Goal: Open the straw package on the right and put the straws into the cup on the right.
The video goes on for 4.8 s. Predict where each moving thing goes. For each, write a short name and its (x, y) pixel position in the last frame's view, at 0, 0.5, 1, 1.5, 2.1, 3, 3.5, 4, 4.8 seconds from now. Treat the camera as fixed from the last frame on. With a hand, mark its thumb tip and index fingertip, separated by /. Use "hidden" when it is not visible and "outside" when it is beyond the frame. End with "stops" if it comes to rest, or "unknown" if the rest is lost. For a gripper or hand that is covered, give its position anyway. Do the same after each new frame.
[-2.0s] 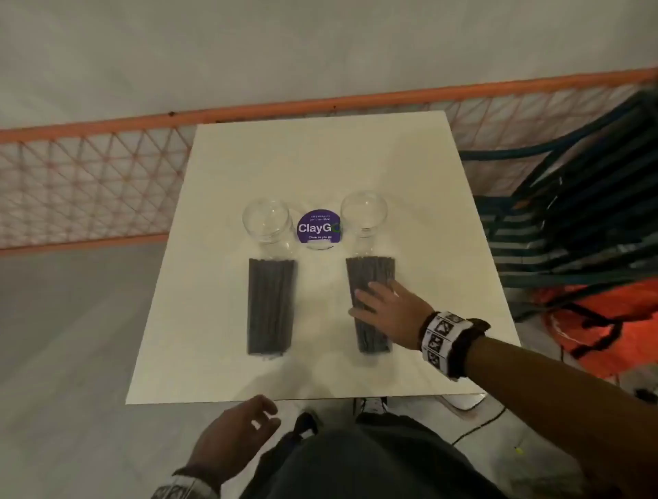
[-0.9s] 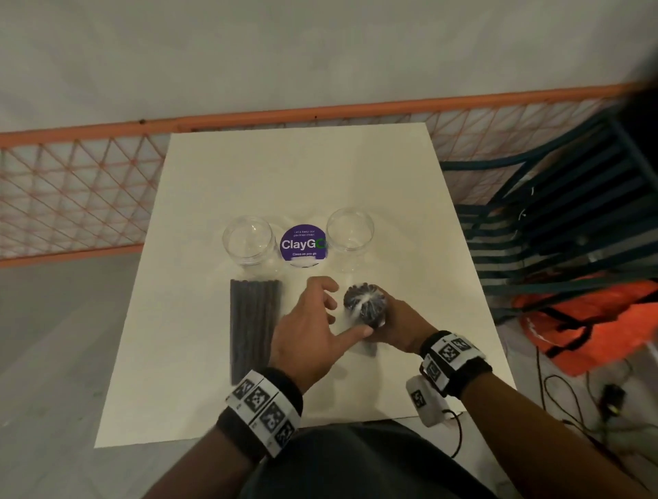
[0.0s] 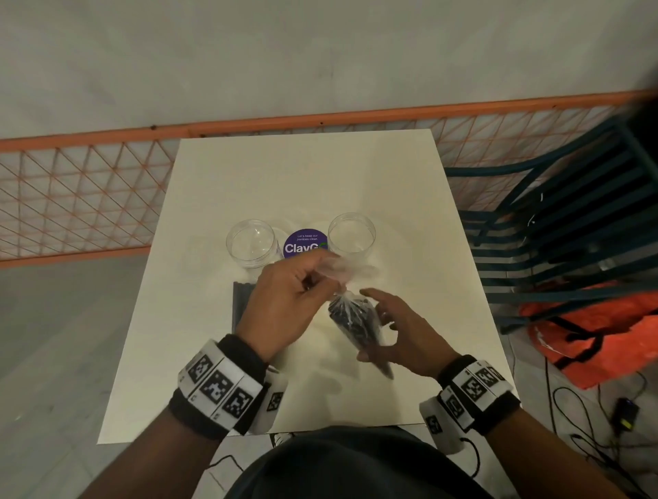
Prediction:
bundle of thin black straws: (360, 327) (351, 308) (361, 324) (348, 312) (350, 307) (357, 319) (366, 318) (365, 310) (370, 318)
clear plastic straw bag: (356, 317) (354, 294) (364, 298) (353, 296) (345, 287) (360, 313) (365, 313) (367, 309) (371, 327)
left hand: (344, 278)/(352, 271) (365, 273)/(370, 263) (363, 262)/(366, 258) (366, 267)/(353, 261) (368, 334)/(344, 277) (381, 345)/(350, 271) (391, 335)/(377, 311) (380, 326)/(369, 301) (392, 337)/(368, 285)
right hand: (358, 357)/(362, 297) (352, 338)/(370, 273) (372, 330)/(395, 320) (346, 332)/(366, 294) (339, 327)/(353, 286) (348, 334)/(352, 306) (359, 342)/(366, 307) (362, 348)/(361, 297) (357, 336)/(361, 316)

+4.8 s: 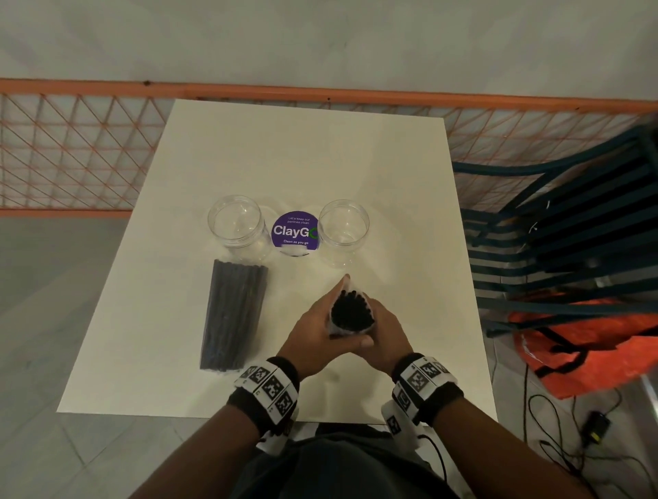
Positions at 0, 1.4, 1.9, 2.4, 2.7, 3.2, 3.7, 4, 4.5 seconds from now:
bundle of thin black straws: (352, 314) (341, 312) (325, 322) (360, 168) (376, 148) (354, 206) (353, 214) (354, 208) (354, 208)
clear plastic straw bag: (351, 324) (347, 349) (307, 365) (370, 118) (403, 95) (371, 167) (397, 169) (434, 134) (520, 131)
left hand: (371, 338)/(353, 279) (337, 250)/(359, 264) unknown
right hand: (335, 332)/(342, 311) (333, 320)/(324, 283) (306, 319)/(299, 290) (332, 189)/(357, 167) (352, 154)/(365, 138) (328, 207)/(342, 189) (343, 199)/(353, 187) (365, 158)/(371, 150) (461, 115)/(446, 107)

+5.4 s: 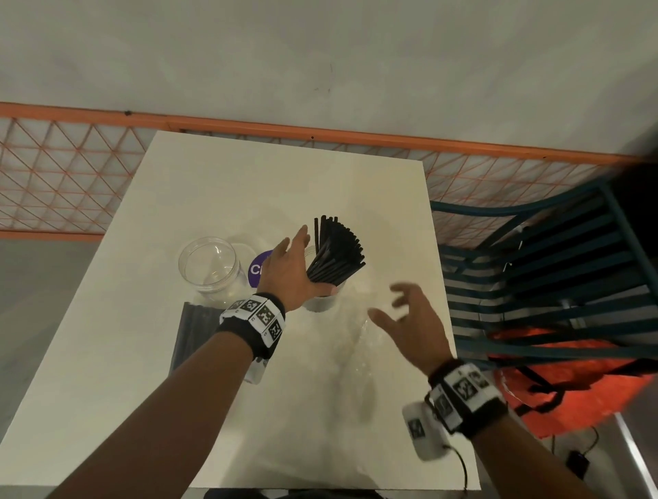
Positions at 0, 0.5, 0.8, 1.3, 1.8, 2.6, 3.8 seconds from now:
bundle of thin black straws: (333, 257) (337, 254) (340, 251) (332, 251) (323, 247) (328, 242) (336, 244)
left hand: (338, 288)/(304, 229) (352, 286)/(333, 232) (354, 274)/(336, 240) (343, 267)/(333, 248) (346, 266)/(336, 240) (349, 266)/(335, 238) (370, 288)/(347, 233)
right hand: (369, 309)/(391, 287) (341, 272)/(346, 228) (329, 268)/(339, 225) (317, 260)/(328, 224) (309, 246)/(323, 218) (314, 250)/(336, 228) (377, 258)/(380, 249)

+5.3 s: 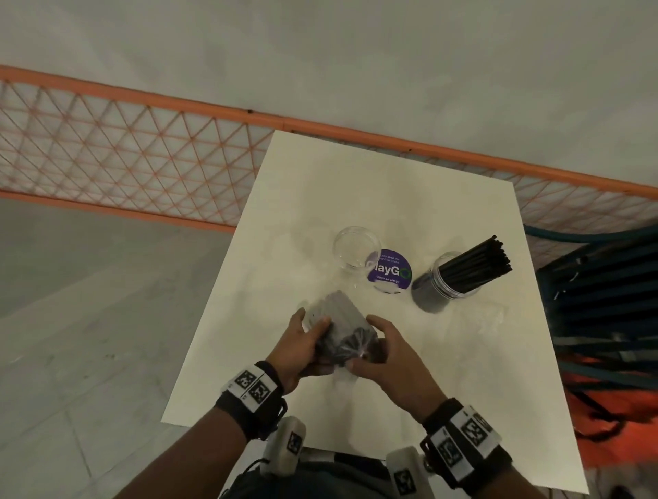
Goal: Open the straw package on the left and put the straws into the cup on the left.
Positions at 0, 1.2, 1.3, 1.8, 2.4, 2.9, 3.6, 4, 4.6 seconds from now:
bundle of thick black straws: (340, 329) (365, 369) (375, 373) (363, 319) (367, 323) (367, 328) (359, 325) (367, 336) (361, 326)
clear plastic straw bag: (340, 329) (368, 352) (375, 356) (368, 313) (369, 318) (371, 316) (360, 323) (367, 336) (361, 333)
left hand: (330, 315)/(316, 308) (349, 340)/(314, 323) (341, 328)/(316, 311) (384, 355)/(363, 271) (390, 346)/(376, 281) (382, 359)/(353, 279) (376, 366)/(345, 281) (379, 360)/(378, 321) (372, 357)/(353, 323)
right hand: (345, 361)/(367, 315) (372, 287)/(382, 285) (374, 290)/(384, 288) (383, 282)/(394, 280) (378, 285)/(388, 282) (374, 360)/(386, 288) (343, 353)/(353, 324) (348, 363)/(354, 335) (340, 368)/(353, 346)

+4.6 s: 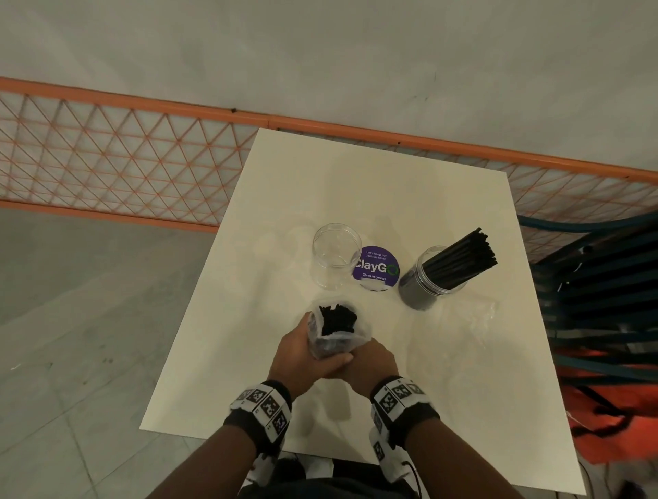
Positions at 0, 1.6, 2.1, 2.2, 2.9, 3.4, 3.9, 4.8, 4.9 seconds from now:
bundle of thick black straws: (337, 327) (326, 322) (345, 293) (348, 289) (364, 193) (348, 234) stops
clear plastic straw bag: (337, 334) (325, 343) (341, 325) (340, 321) (383, 155) (345, 193) (385, 199) (397, 165) (416, 162)
left hand: (351, 359)/(332, 323) (348, 317)/(335, 296) (343, 247)/(364, 256) (342, 239)/(365, 250) (329, 197)/(343, 207) (332, 244)/(327, 234) (335, 243)/(330, 230) (364, 266)/(334, 202) (365, 265)/(330, 201)
right hand: (319, 370)/(335, 347) (306, 346)/(320, 299) (335, 304)/(329, 262) (330, 295)/(318, 265) (332, 212)/(338, 207) (325, 245)/(342, 223) (336, 243)/(352, 235) (391, 194)/(386, 197) (409, 178)/(405, 177)

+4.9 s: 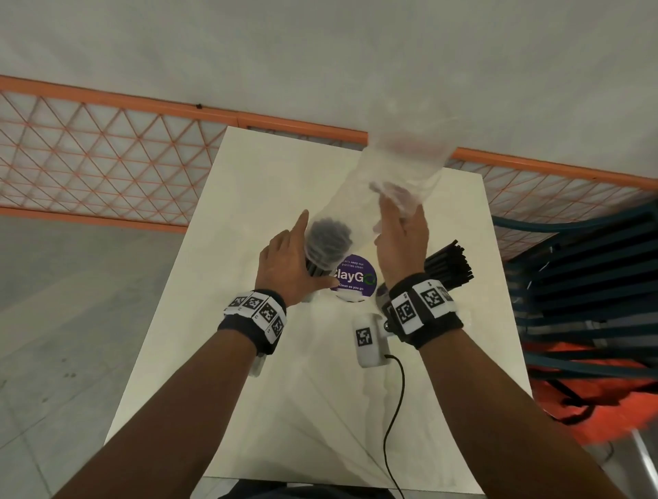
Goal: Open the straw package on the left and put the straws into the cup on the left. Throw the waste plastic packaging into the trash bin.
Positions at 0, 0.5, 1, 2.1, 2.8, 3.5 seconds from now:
clear plastic straw bag: (444, 339) (444, 339) (444, 339) (444, 339) (514, 494) outside
clear plastic straw bag: (391, 177) (533, 263) (463, 377) (373, 414) (475, 463) outside
left hand: (339, 282)/(302, 214) (342, 280)/(298, 221) (351, 258)/(332, 224) (370, 385)/(357, 369) outside/(493, 444) outside
right hand: (384, 195)/(380, 192) (523, 273)/(541, 246) (478, 366)/(471, 376) (401, 393)/(408, 391) (477, 452)/(490, 434) outside/(557, 487)

